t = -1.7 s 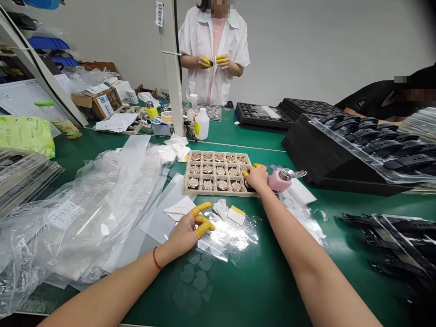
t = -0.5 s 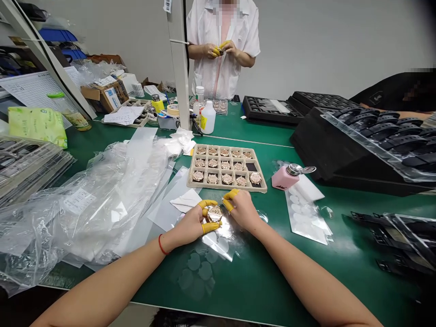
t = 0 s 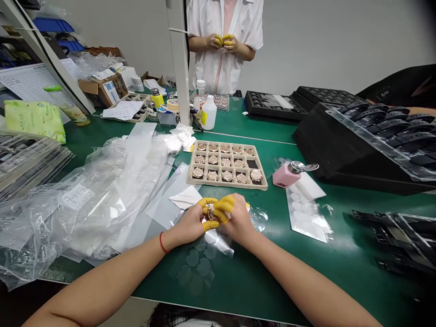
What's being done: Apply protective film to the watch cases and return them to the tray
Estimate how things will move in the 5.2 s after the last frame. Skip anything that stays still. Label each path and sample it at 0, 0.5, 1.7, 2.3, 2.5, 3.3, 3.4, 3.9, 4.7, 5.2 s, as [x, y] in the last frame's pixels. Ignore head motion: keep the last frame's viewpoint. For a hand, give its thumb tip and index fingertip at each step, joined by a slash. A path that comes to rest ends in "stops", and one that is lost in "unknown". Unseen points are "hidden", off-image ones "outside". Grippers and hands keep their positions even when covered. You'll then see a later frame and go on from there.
rose-gold watch case: [210, 211] [208, 205] [213, 211] [214, 211] [215, 211] [213, 213] [211, 212] [215, 214] [216, 211] [257, 158]
white wipe with yellow edge: [247, 207] [247, 207] [247, 207] [238, 205] [227, 207] [221, 211] [219, 215] [225, 213] [240, 204] [244, 203]
left hand: [220, 223]/[218, 204] [215, 213]/[211, 194] [219, 222]/[217, 203] [221, 221]/[218, 203] [221, 221]/[219, 204] [223, 223]/[223, 206] [222, 223]/[223, 206] [221, 223]/[222, 206] [223, 222]/[221, 203] [218, 213]/[215, 195]
right hand: [217, 209]/[214, 209] [218, 215]/[218, 218] [218, 209]/[217, 211] [242, 207]/[243, 206] [233, 208]/[228, 206] [225, 212]/[215, 211] [224, 215]/[214, 215] [234, 212]/[222, 209] [241, 203]/[238, 195] [256, 155]/[255, 152]

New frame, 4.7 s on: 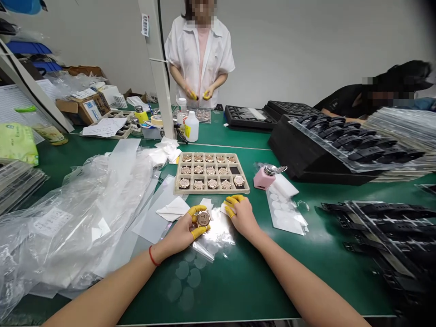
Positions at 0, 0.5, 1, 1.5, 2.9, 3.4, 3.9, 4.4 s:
rose-gold watch case: [203, 218] [238, 165] [235, 172] stops
rose-gold watch case: [232, 159] [232, 159] [231, 160] [210, 190] [189, 203] [191, 205] [192, 208] [196, 212]
left hand: [209, 227]/[208, 209] [205, 219]/[202, 202] [208, 219]/[204, 203] [204, 217]/[200, 200] [197, 210]/[189, 195] [197, 214]/[190, 197] [197, 216]/[194, 198] [200, 220]/[198, 202]
right hand: [227, 207]/[224, 200] [237, 161]/[236, 159] [230, 158]/[232, 156] [210, 184]/[208, 182] [207, 216]/[205, 203] [206, 216]/[202, 211] [208, 218]/[204, 209] [212, 220]/[211, 223]

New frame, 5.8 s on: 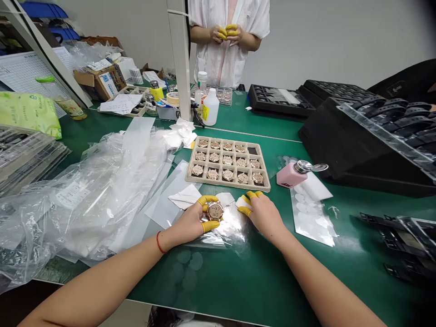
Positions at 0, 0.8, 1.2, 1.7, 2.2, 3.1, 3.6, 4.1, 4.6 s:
rose-gold watch case: [215, 212] [217, 214] [216, 214] [214, 215] [215, 213] [249, 147] [251, 151] stops
rose-gold watch case: [240, 148] [240, 148] [240, 148] [240, 148] [240, 148] [240, 148] [224, 177] [215, 214] [212, 210]
small white wiping cloth: [225, 199] [225, 199] [225, 199] [225, 199] [225, 199] [225, 199] [225, 199] [223, 198] [209, 219]
white wipe with yellow edge: [243, 203] [225, 207] [221, 223] [220, 214] [234, 207] [238, 201] stops
left hand: [220, 224]/[219, 201] [224, 224]/[225, 207] [224, 224]/[224, 207] [224, 225]/[224, 208] [223, 225]/[222, 206] [216, 214]/[214, 196] [215, 209]/[214, 191] [221, 229]/[222, 205] [219, 223]/[221, 202]
right hand: [245, 206]/[247, 200] [229, 209]/[221, 208] [229, 220]/[221, 218] [226, 214]/[217, 212] [239, 207]/[233, 199] [243, 146]/[243, 146] [226, 173]/[219, 164] [225, 197]/[225, 196] [215, 214]/[211, 215]

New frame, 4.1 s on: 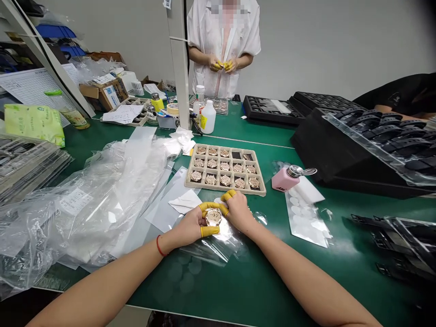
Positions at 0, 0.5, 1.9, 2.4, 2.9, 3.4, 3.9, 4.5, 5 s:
rose-gold watch case: [214, 217] [211, 213] [206, 206] [212, 214] [213, 213] [211, 214] stops
small white wiping cloth: [221, 203] [208, 222] [221, 200] stops
white wipe with yellow edge: [236, 205] [236, 205] [236, 205] [236, 205] [236, 207] [220, 213] [214, 211] [219, 216] [217, 222]
left hand: [220, 231]/[221, 209] [218, 226]/[220, 206] [216, 214]/[212, 198] [221, 226]/[220, 206] [221, 225]/[219, 204] [220, 224]/[220, 207] [222, 226]/[222, 211] [221, 227]/[221, 214] [220, 226]/[221, 214]
right hand: [224, 202]/[223, 201] [214, 217]/[210, 218] [223, 211]/[224, 213] [217, 210]/[219, 217] [231, 210]/[231, 203] [224, 217]/[220, 216] [224, 214]/[216, 213] [227, 217]/[222, 218] [225, 222]/[216, 221]

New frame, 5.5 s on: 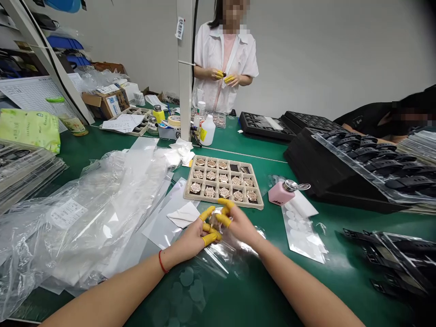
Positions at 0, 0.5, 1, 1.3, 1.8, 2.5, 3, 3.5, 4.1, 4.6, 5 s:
rose-gold watch case: [217, 221] [240, 167] [235, 165] [235, 166] stops
rose-gold watch case: [223, 165] [223, 165] [223, 165] [223, 164] [212, 217] [211, 231] [203, 211] [200, 208] [206, 217] [210, 222] [215, 232]
small white wiping cloth: [222, 213] [222, 213] [222, 213] [222, 213] [220, 219] [215, 229] [224, 212] stops
white wipe with yellow edge: [230, 229] [241, 223] stops
clear sheet of round protective films: [187, 292] [187, 292] [187, 292] [187, 292] [187, 292] [187, 292] [187, 292] [197, 295] [200, 288] stops
left hand: [221, 235]/[217, 210] [219, 228]/[214, 212] [219, 227]/[219, 223] [218, 226]/[216, 216] [217, 230]/[213, 204] [221, 243]/[222, 223] [210, 217]/[204, 201] [209, 216]/[201, 198] [214, 225]/[210, 206] [217, 234]/[215, 213] [222, 244]/[222, 220]
right hand: [222, 208]/[220, 198] [241, 165]/[242, 164] [232, 165]/[232, 163] [224, 165]/[224, 163] [215, 217]/[214, 219] [215, 232]/[212, 233] [225, 222]/[220, 214] [216, 301]/[210, 294] [225, 227]/[222, 221] [226, 225]/[227, 228] [220, 226]/[219, 232]

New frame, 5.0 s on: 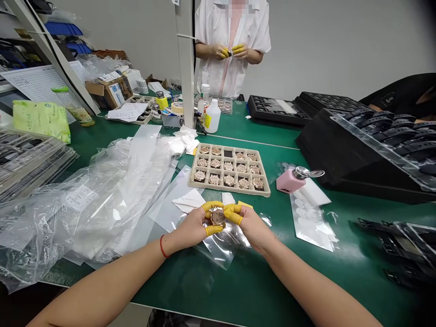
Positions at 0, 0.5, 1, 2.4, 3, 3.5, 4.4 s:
rose-gold watch case: [217, 217] [217, 215] [218, 215] [220, 218] [217, 211] [226, 150] [228, 152]
rose-gold watch case: [217, 151] [217, 151] [217, 151] [217, 151] [217, 151] [217, 151] [223, 227]
white wipe with yellow edge: [245, 210] [245, 210] [226, 213] [226, 218] [247, 207] stops
left hand: [224, 229]/[225, 207] [224, 228]/[224, 207] [226, 226]/[226, 208] [229, 228]/[228, 212] [225, 225]/[221, 199] [223, 223]/[224, 207] [229, 249]/[235, 216]
right hand: [223, 212]/[221, 218] [231, 211]/[230, 208] [233, 217]/[229, 216] [232, 227]/[221, 226] [224, 197]/[222, 186] [222, 149]/[222, 149] [224, 230]/[213, 204]

